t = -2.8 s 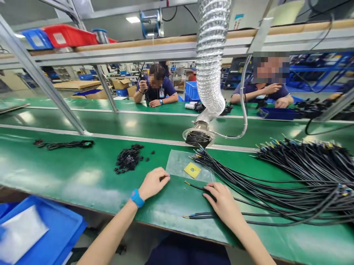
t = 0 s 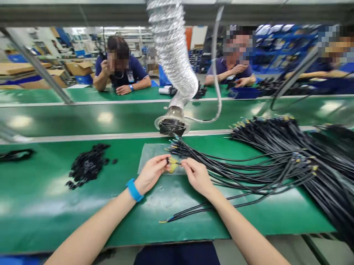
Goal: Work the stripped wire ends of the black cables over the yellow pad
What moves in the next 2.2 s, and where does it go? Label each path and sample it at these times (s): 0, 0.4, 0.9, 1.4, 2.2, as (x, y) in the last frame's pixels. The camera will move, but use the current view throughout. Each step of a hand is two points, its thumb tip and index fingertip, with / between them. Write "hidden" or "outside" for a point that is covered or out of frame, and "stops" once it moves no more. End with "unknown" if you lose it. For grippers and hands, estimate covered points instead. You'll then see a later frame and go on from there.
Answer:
black cable with stripped ends: (243, 188) (235, 188) (232, 187) (232, 186) (237, 186)
small black plastic clip: (168, 160) (166, 162) (165, 162) (166, 163) (173, 170)
left hand: (167, 160)/(169, 156) (166, 162)/(169, 157) (165, 161)/(168, 157) (166, 163)/(169, 158) (173, 173)/(175, 158)
right hand: (182, 163)/(177, 167) (180, 164)/(177, 169) (177, 165)/(176, 171) (178, 165)/(176, 167) (175, 168)/(176, 179)

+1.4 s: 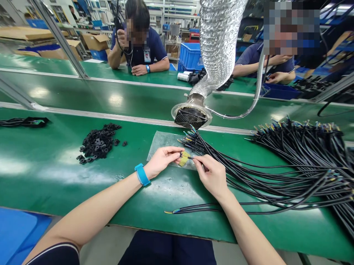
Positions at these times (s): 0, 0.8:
black cable with stripped ends: (259, 196) (266, 197)
small black plastic clip: (181, 155) (189, 164)
left hand: (183, 155)/(185, 150) (188, 167)/(193, 151)
right hand: (195, 160)/(192, 160) (191, 162)/(190, 174)

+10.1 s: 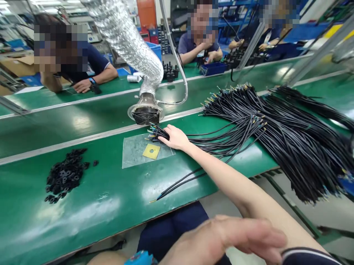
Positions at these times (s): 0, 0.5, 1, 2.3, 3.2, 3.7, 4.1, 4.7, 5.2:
black cable with stripped ends: (209, 166) (209, 166) (209, 166) (202, 156) (208, 152) (197, 156) (198, 156) (215, 153) (199, 155)
small black plastic clip: hidden hidden hidden (123, 139) (151, 148) (148, 146) (147, 145) (156, 155) (154, 149)
right hand: (158, 137)/(164, 134) (158, 138)/(164, 134) (163, 145)/(165, 132) (161, 151)/(159, 154) (159, 148)/(155, 149) (159, 149)/(155, 149) (160, 148)/(156, 147) (160, 153)/(159, 158) (157, 150)/(154, 153)

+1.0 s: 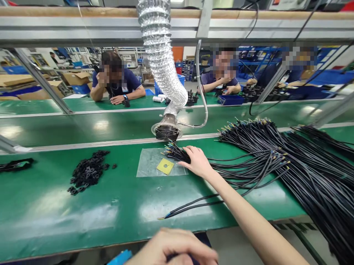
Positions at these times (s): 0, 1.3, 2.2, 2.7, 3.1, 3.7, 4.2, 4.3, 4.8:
black cable with stripped ends: (231, 189) (232, 186) (225, 184) (226, 185) (228, 184) (223, 185) (227, 186) stops
small black plastic clip: hidden (141, 149) (167, 163) (165, 161) (164, 160) (171, 170) (169, 165) (168, 163) (171, 169)
right hand: (178, 163)/(181, 150) (175, 168)/(172, 171) (175, 165)/(171, 164) (175, 165)/(171, 164) (175, 165)/(171, 163) (174, 170)/(172, 174) (172, 166)/(169, 169) (172, 166)/(169, 167) (173, 168)/(170, 174)

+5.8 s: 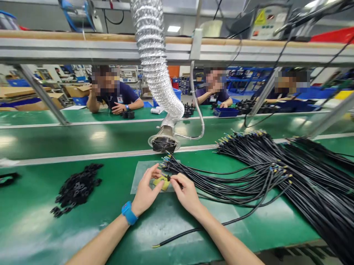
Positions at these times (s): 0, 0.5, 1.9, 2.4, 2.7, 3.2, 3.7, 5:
black cable with stripped ends: (230, 205) (228, 203) (225, 198) hidden hidden hidden hidden hidden
black cable with stripped ends: (232, 222) (232, 222) (232, 222) (232, 222) (232, 222) (231, 220) (228, 212) (238, 210)
left hand: (162, 181)/(160, 166) (166, 185)/(166, 184) (162, 180)/(164, 189) (162, 180)/(164, 189) (152, 172)/(155, 178) (99, 166)/(101, 168) (108, 164)/(107, 166) (125, 163)/(130, 158)
right hand: (171, 180)/(168, 183) (169, 184)/(165, 189) (169, 167)/(164, 166) unknown

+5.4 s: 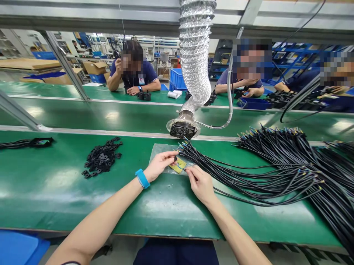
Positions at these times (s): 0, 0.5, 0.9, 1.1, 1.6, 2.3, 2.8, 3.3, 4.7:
black cable with stripped ends: (256, 205) (254, 203) (255, 204) (253, 204) (253, 203) (251, 201) (252, 202) (252, 202) (234, 187)
small black plastic clip: (175, 158) (178, 164) (179, 165) (183, 170) (185, 168) (185, 171) (185, 169) (185, 172) hidden
left hand: (176, 159)/(178, 153) (179, 165)/(185, 162) (181, 167)/(183, 158) (182, 169)/(184, 154) (182, 168)/(189, 155) (182, 171)/(189, 156) (189, 172)/(186, 169) (186, 174)/(187, 170) (179, 164)/(179, 166)
right hand: (188, 170)/(184, 171) (190, 167)/(186, 171) (188, 171)/(185, 170) (188, 170)/(185, 171) (188, 169)/(182, 170) (187, 170)/(183, 177) (188, 171)/(183, 172) (187, 171)/(183, 178) (191, 169)/(200, 149)

